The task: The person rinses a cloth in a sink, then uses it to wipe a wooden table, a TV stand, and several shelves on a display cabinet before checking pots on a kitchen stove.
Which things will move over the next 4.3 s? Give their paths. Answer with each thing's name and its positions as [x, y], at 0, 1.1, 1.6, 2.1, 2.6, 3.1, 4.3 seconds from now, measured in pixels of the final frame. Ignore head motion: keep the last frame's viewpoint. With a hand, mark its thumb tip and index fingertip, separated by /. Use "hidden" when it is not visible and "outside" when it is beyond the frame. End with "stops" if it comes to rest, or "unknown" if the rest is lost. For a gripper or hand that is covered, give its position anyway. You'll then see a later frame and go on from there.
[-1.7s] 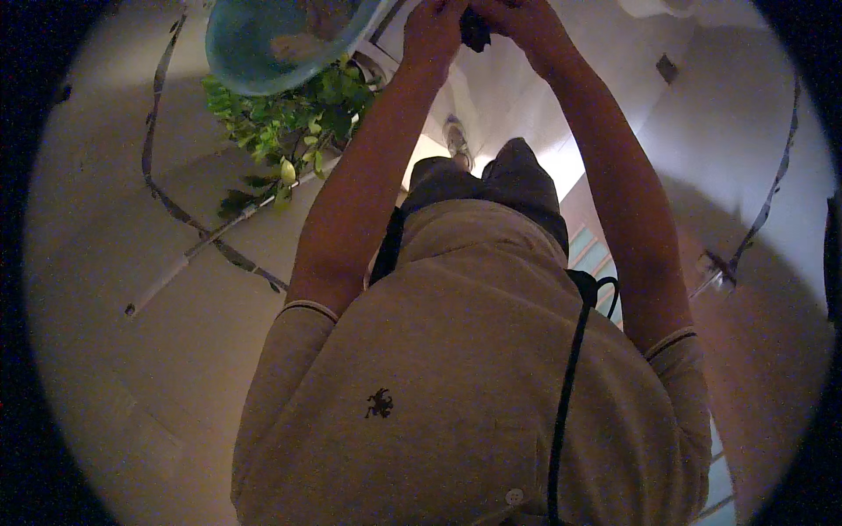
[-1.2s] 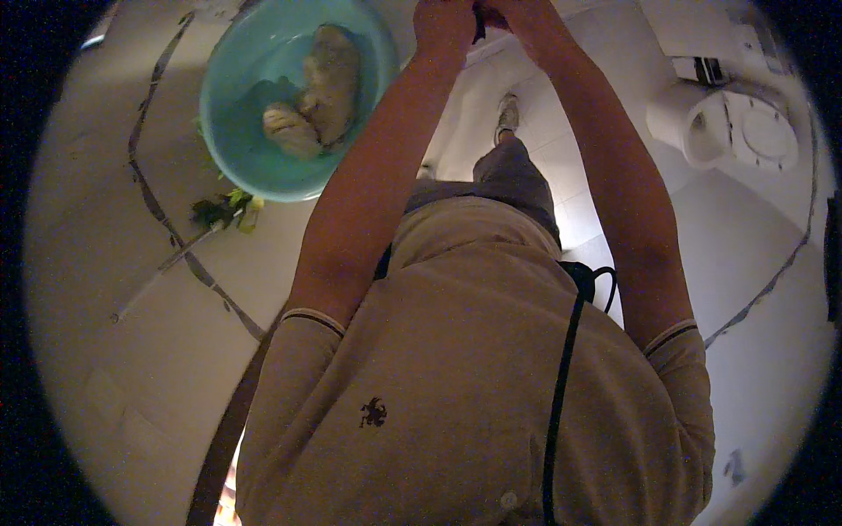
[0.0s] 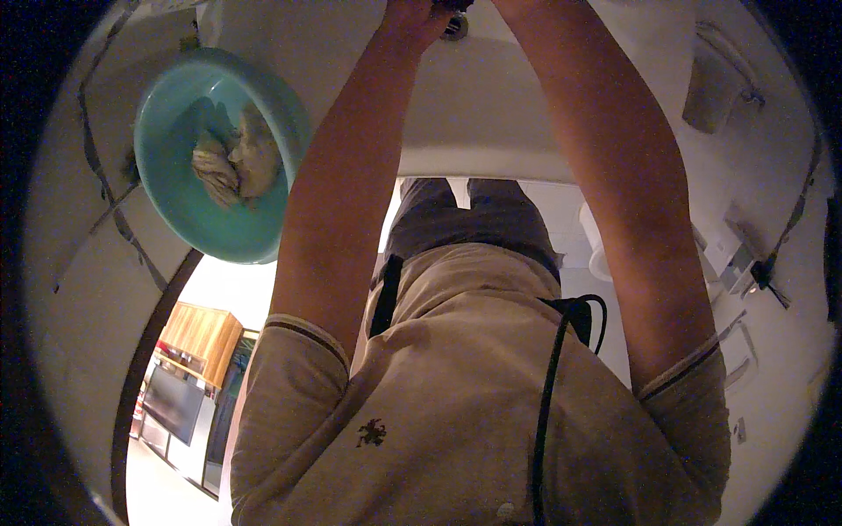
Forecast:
brown cleaning cloth: [454, 5] hidden [466, 18] [483, 15] [497, 11] [496, 14] hidden
left hand: outside outside outside outside outside outside [477, 1]/outside
right hand: outside outside outside outside outside outside/[479, 1] outside

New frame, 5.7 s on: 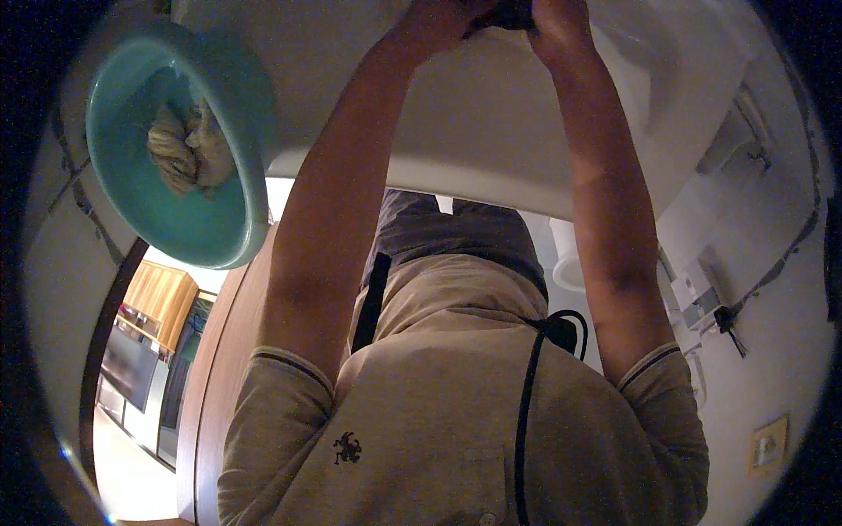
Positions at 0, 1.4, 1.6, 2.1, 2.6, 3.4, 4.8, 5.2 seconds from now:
brown cleaning cloth: [507, 16] [494, 38] [515, 16] [506, 25] [524, 8] [507, 24] [489, 44] [508, 7]
left hand: outside/[492, 1] outside outside outside outside outside outside outside
right hand: outside outside outside outside outside/[497, 3] outside outside outside

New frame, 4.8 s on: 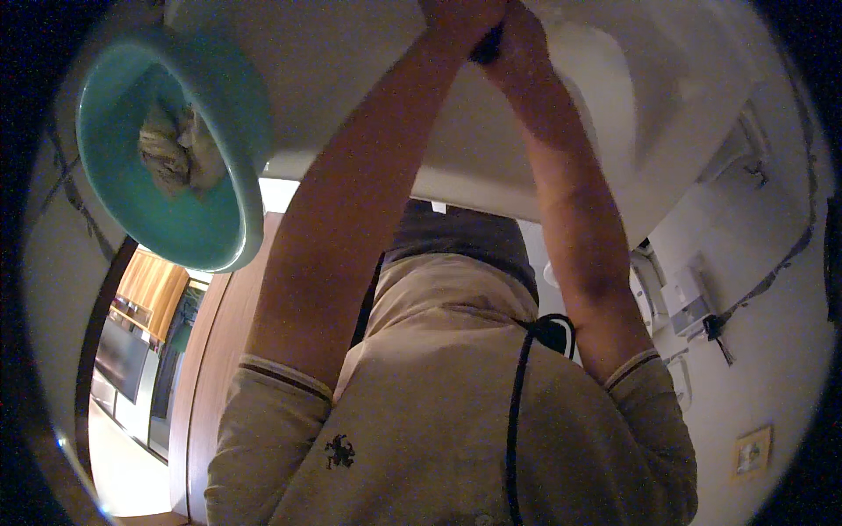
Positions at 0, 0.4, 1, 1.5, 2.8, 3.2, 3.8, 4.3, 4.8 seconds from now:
brown cleaning cloth: [488, 46] [510, 9] [500, 16] [498, 15] hidden [536, 86] [515, 80] [465, 54] [480, 80]
left hand: outside outside outside outside [545, 79]/[541, 33] [416, 26]/[414, 1] [473, 66]/[468, 49] [397, 23]/[380, 12] [457, 86]/[463, 38]

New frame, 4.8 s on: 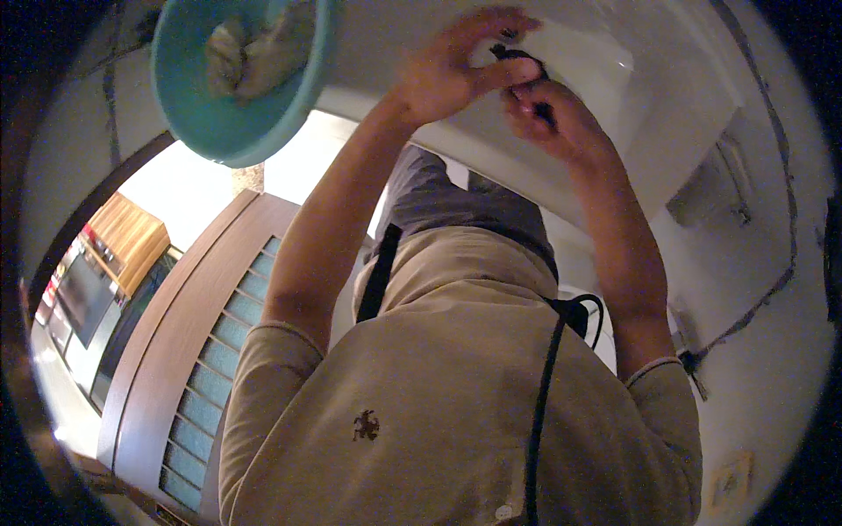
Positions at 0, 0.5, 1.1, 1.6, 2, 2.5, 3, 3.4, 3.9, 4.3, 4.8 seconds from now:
brown cleaning cloth: [530, 74] [548, 78] [565, 83] [534, 87] [547, 100] [520, 108] [505, 66] [548, 114] [610, 95] [423, 169] [196, 275]
left hand: [531, 55]/[535, 35] [531, 52]/[517, 52] [554, 89]/[547, 76] [516, 72]/[519, 63] [525, 76]/[533, 71] [557, 35]/[558, 40] [498, 14]/[515, 30] [593, 25]/[579, 63] [578, 54]/[552, 53] [421, 173]/[423, 147] [211, 288]/[203, 272]
right hand: [519, 92]/[519, 98] [505, 80]/[519, 70] [523, 110]/[515, 96] [528, 95]/[516, 61] [529, 91]/[516, 101] [490, 111]/[497, 107] [488, 91]/[494, 92] [509, 119]/[525, 123] [583, 95]/[584, 90] [417, 187]/[422, 162] [186, 278]/[178, 259]

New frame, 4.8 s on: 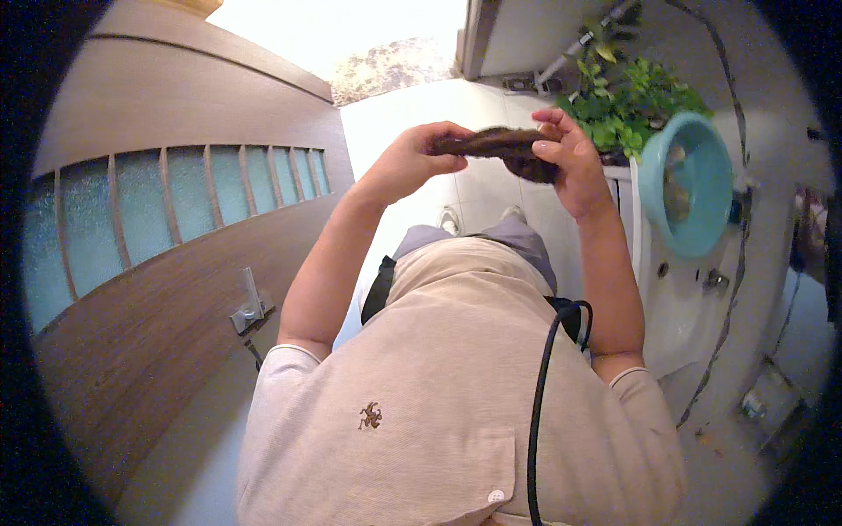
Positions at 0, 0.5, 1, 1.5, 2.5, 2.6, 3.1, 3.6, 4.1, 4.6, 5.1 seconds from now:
brown cleaning cloth: [507, 147] [350, 2] outside outside hidden hidden hidden hidden hidden outside hidden
left hand: [471, 166]/[477, 143] outside outside outside unknown
right hand: [535, 146]/[528, 116] [373, 6]/outside outside outside unknown

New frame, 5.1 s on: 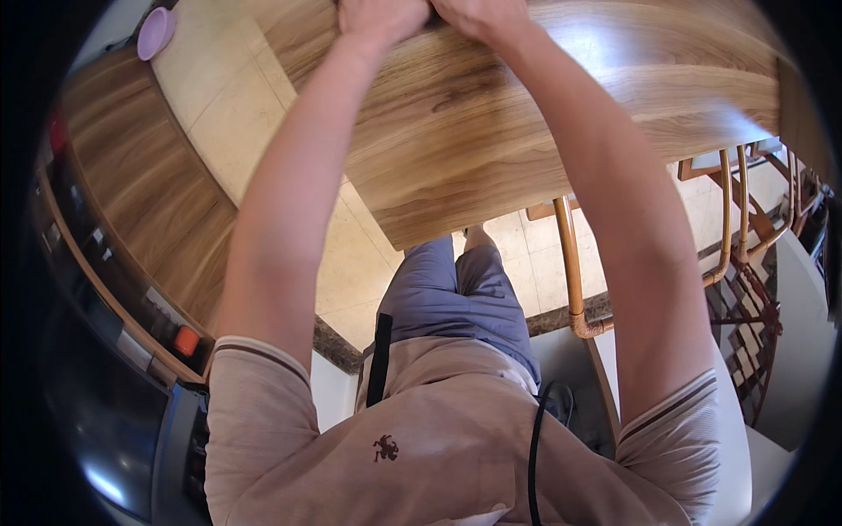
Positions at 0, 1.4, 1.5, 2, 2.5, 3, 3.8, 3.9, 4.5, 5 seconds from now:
brown cleaning cloth: hidden outside outside hidden outside outside [520, 83] [578, 48] [577, 48] outside
black pen: hidden outside outside [690, 30] [694, 38] [687, 26] [630, 248] [648, 239] [735, 127] [744, 101]
left hand: outside outside [533, 21]/outside unknown
right hand: outside outside outside [682, 47]/[687, 50] [688, 52]/[691, 58] [685, 38]/[688, 49] [618, 260]/[618, 259] [632, 253]/[631, 253] [717, 136]/[714, 138] [725, 105]/[724, 108]

